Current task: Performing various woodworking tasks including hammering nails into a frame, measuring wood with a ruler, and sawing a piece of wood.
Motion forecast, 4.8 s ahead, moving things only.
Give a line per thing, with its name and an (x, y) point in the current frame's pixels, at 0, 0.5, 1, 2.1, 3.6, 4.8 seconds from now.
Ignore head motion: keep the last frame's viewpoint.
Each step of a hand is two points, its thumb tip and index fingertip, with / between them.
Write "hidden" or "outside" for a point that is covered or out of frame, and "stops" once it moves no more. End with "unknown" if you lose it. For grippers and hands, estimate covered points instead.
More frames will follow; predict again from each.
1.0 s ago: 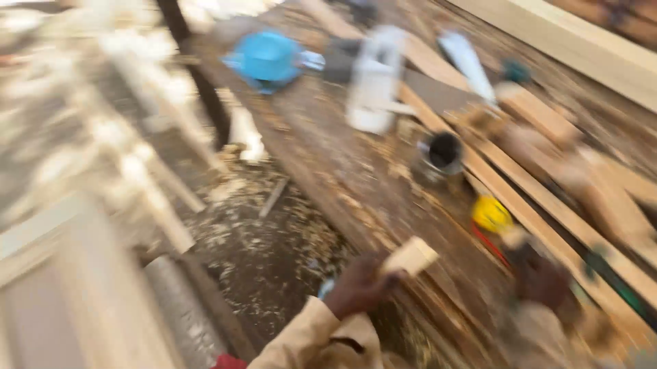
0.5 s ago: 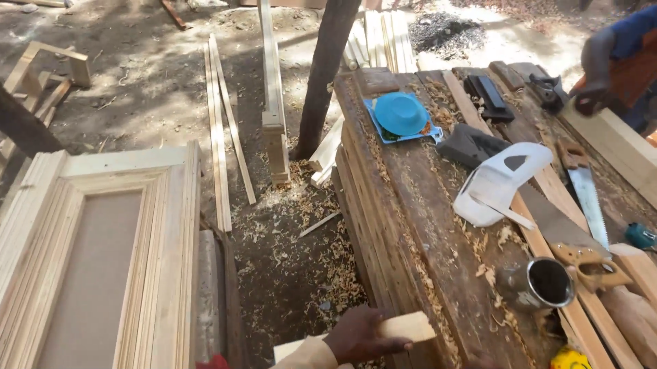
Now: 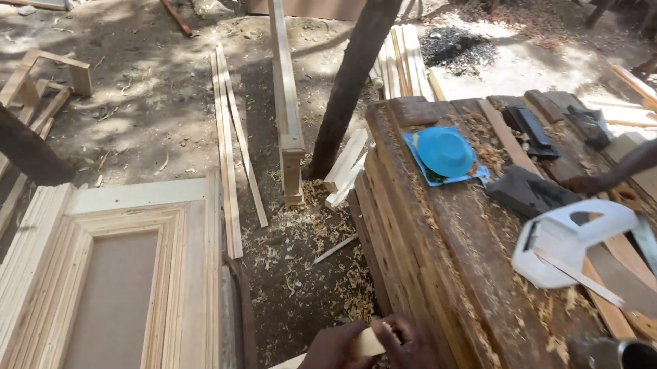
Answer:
short pale wooden moulding strip: (344, 350) (277, 243) (257, 171) (216, 171) (226, 159) (229, 160)
left hand: (374, 357)/(374, 335) (289, 245)/(278, 227) (259, 170)/(247, 164) (217, 158)/(207, 158) (220, 157)/(217, 158) (223, 156)/(219, 158)
right hand: (375, 325)/(374, 336) (303, 231)/(296, 241) (255, 178)/(254, 183) (210, 180)/(215, 189) (227, 184)/(223, 189) (218, 193)/(215, 190)

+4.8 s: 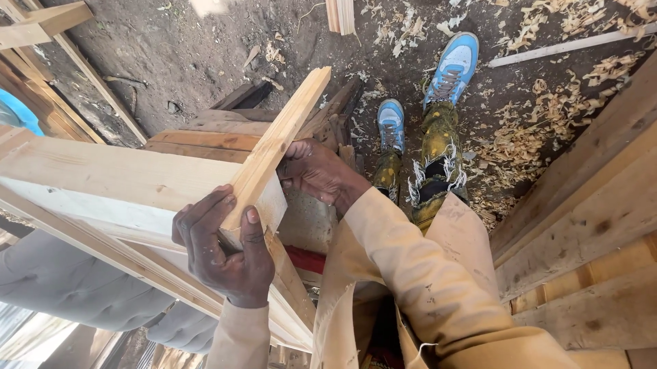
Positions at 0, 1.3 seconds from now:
short pale wooden moulding strip: (275, 146) outside
left hand: (246, 210)/(234, 204) outside/(205, 357)
right hand: (274, 175)/(265, 165) outside

